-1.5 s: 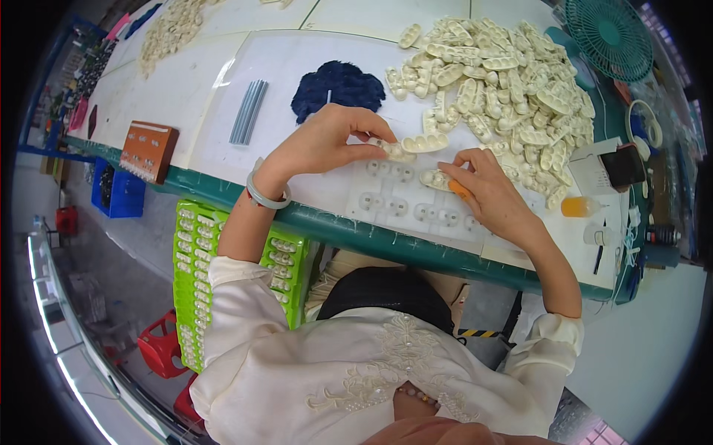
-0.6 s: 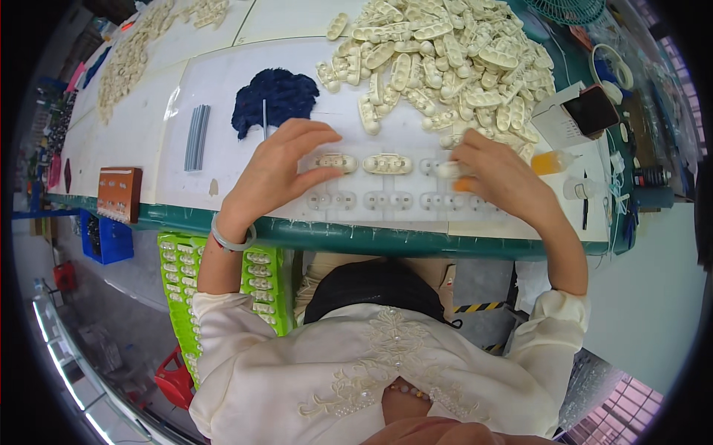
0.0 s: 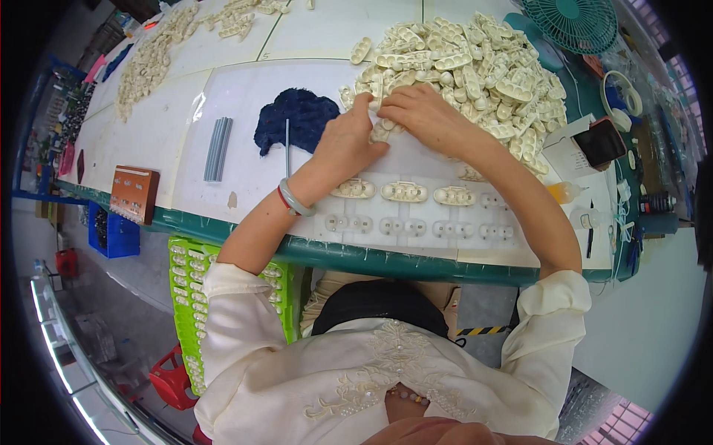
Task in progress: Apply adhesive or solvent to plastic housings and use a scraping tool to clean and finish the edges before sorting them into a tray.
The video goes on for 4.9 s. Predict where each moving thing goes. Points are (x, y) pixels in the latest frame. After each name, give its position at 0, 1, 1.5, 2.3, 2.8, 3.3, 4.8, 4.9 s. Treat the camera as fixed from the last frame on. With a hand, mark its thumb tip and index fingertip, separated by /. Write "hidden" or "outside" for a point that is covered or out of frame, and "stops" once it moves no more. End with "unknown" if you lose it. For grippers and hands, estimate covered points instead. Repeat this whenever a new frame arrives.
cream plastic housing: (381, 128) (351, 222) stops
cream plastic housing: hidden (415, 128) (415, 128) (409, 134) (413, 197) (415, 229) (399, 226) (399, 226)
cream plastic housing: hidden (467, 169) (465, 159) (451, 226) stops
cream plastic housing: hidden hidden (440, 149) (440, 149) (499, 218) (494, 229) stops
clear glue bottle with green needle tip: (586, 218) (586, 218) (586, 218) (586, 218) (586, 218) (586, 218) (584, 216) (602, 233)
left hand: (386, 147)/(374, 99) (328, 234)/(343, 213) (375, 168)/(374, 136) (410, 152)/(412, 119) (402, 210)/(423, 188) (390, 239)/(416, 224) (405, 200)/(420, 175) (365, 182)/(369, 163)
right hand: (400, 125)/(381, 110) (494, 182)/(488, 166) (482, 162)/(476, 150) (465, 195)/(466, 178) (508, 228)/(506, 207) (500, 244)/(504, 220) (570, 223)/(587, 211) (592, 236)/(605, 222)

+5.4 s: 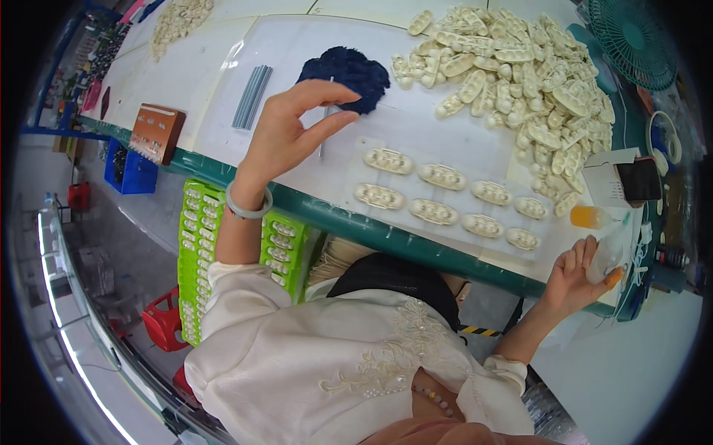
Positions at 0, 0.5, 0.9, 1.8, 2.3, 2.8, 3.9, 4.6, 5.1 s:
clear glue bottle with green needle tip: (605, 258) (574, 202) (568, 205) (435, 184) (431, 180) (423, 175) (454, 183) (507, 212) (524, 221)
left hand: (349, 119)/(352, 99) (360, 212)/(377, 175) (359, 202)/(370, 175) (351, 87)/(353, 73) (352, 89)/(353, 75) (354, 89)/(354, 75) (353, 87)/(352, 75) (347, 85)/(349, 73) unknown
right hand: (615, 271)/(603, 237) (609, 231)/(588, 184) (600, 233)/(577, 192) (448, 204)/(474, 188) (446, 202)/(469, 185) (437, 203)/(464, 184) (459, 213)/(486, 194) (501, 219)/(521, 215) (517, 235)/(536, 227)

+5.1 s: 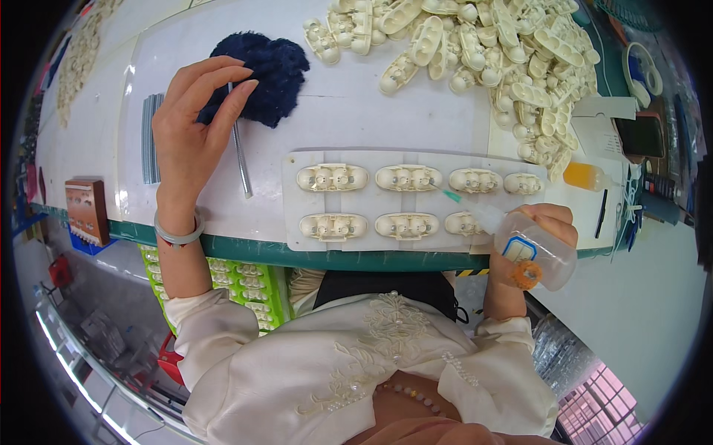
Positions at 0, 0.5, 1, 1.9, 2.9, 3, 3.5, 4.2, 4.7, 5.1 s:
clear glue bottle with green needle tip: (534, 249) (567, 256) (554, 247) (587, 256) (586, 248) (586, 251) (561, 255) (552, 255) (457, 294) (442, 279)
right hand: (517, 238)/(536, 217) (560, 245)/(563, 221) (543, 238)/(554, 218) (582, 255)/(587, 234) (582, 239)/(584, 228) (585, 247)/(585, 231) (540, 232)/(557, 229) (532, 234)/(551, 229) (433, 296)/(464, 270) (417, 268)/(441, 256)

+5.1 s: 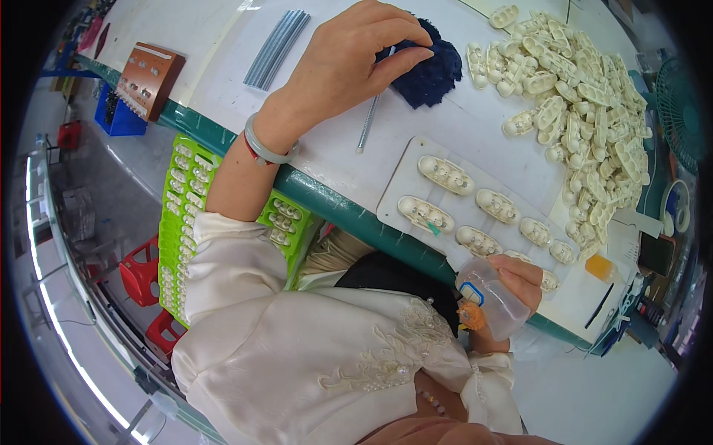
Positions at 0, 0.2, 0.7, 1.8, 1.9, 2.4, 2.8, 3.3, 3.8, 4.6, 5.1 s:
clear glue bottle with green needle tip: (490, 297) (509, 306) (517, 308) (568, 323) (567, 323) (566, 318) (580, 326) (588, 330) (594, 333) (596, 340) (589, 343)
left hand: (424, 58)/(429, 42) (422, 58)/(430, 43) (421, 59)/(429, 44) (408, 55)/(415, 42) (407, 54)/(414, 41) (403, 49)/(408, 36) (393, 37)/(399, 26) (383, 22)/(390, 9) (369, 16)/(376, 1) (347, 5)/outside unknown
right hand: (471, 281)/(499, 277) (494, 293)/(514, 287) (495, 283)/(525, 291) (545, 313)/(558, 308) (543, 313)/(556, 308) (539, 293)/(553, 301) (553, 332)/(564, 308) (558, 334)/(570, 314) (564, 349)/(573, 317) (564, 350)/(578, 328) (557, 375)/(575, 332)

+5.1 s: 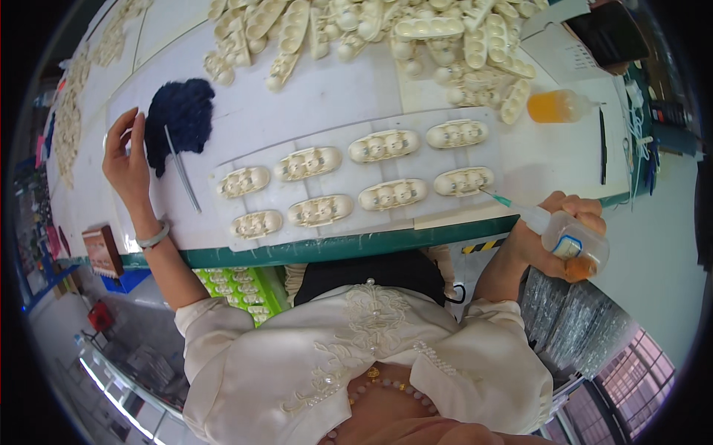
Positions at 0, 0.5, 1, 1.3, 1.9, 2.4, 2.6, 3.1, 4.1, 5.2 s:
clear glue bottle with green needle tip: (574, 243) (522, 243) (536, 243) (528, 243) (604, 164) (587, 104) (590, 114) stops
thin silver rod: (180, 169) (180, 169) (180, 169) (180, 169) (180, 169) (180, 169) (173, 147) (228, 119) (443, 72) (442, 67)
right hand: (575, 285)/(575, 209) (508, 236)/(530, 210) (541, 268)/(546, 203) (525, 270)/(544, 205) (594, 161)/(618, 150) (579, 119)/(605, 108) (595, 154)/(627, 140) (372, 300)/(340, 272) (471, 150)/(467, 120) (468, 150)/(461, 128)

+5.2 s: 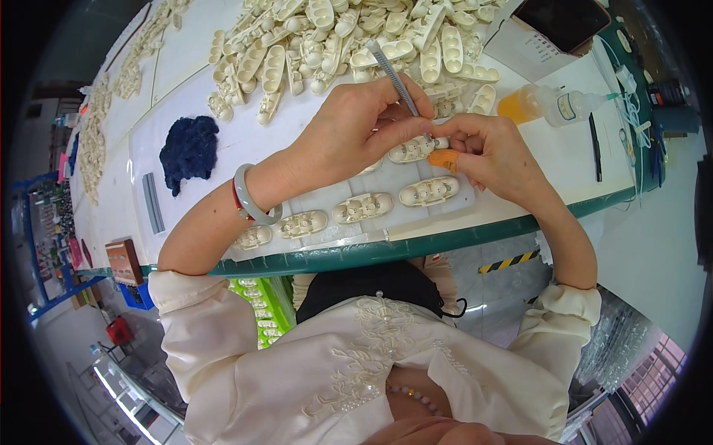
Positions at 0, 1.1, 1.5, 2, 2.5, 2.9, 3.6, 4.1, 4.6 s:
thin silver rod: (399, 87) (399, 82) (376, 90) (395, 109) (402, 121) (315, 65) (323, 107) (344, 118) (346, 129)
left hand: (414, 129)/(414, 118) (420, 135)/(422, 120) (407, 138)/(402, 127) (407, 152)/(405, 137) (403, 156)/(407, 144) (370, 117)/(368, 102) (358, 157)/(354, 145) (359, 163)/(358, 148) (354, 166)/(359, 152)
right hand: (438, 162)/(433, 142) (448, 140)/(438, 140) (449, 142)/(437, 137) (448, 143)/(435, 132) (432, 146)/(427, 140) (424, 146)/(419, 141) (429, 141)/(424, 136) (435, 140)/(425, 135) (387, 156)/(380, 153)

